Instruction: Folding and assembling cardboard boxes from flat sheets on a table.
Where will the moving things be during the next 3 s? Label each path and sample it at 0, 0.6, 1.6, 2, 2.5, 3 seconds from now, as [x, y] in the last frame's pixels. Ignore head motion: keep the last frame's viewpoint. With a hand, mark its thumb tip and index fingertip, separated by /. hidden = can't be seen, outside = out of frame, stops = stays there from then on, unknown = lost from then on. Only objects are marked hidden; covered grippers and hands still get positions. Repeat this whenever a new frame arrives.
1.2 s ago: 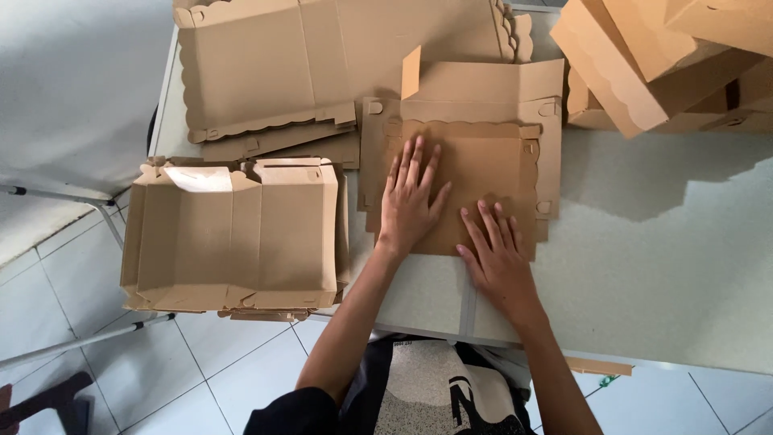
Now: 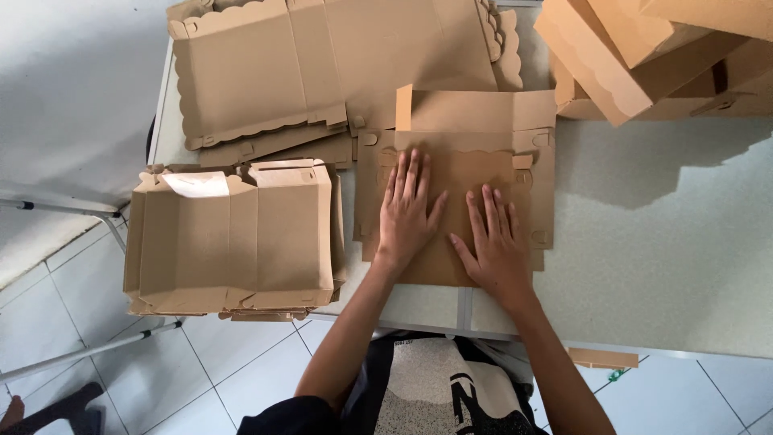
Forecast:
folded brown cardboard box sheet: [459, 190] [457, 190] [454, 189] [458, 190] [454, 187] [487, 213]
left hand: [447, 196]/[428, 158] [440, 171]/[409, 137] [457, 254]/[445, 210] [463, 258]/[444, 208] [446, 237]/[439, 206] [418, 229]/[427, 213]
right hand: [449, 236]/[466, 194] [450, 235]/[468, 193] [451, 207]/[472, 167] [457, 240]/[464, 199] [487, 287]/[465, 264] [524, 292]/[499, 281]

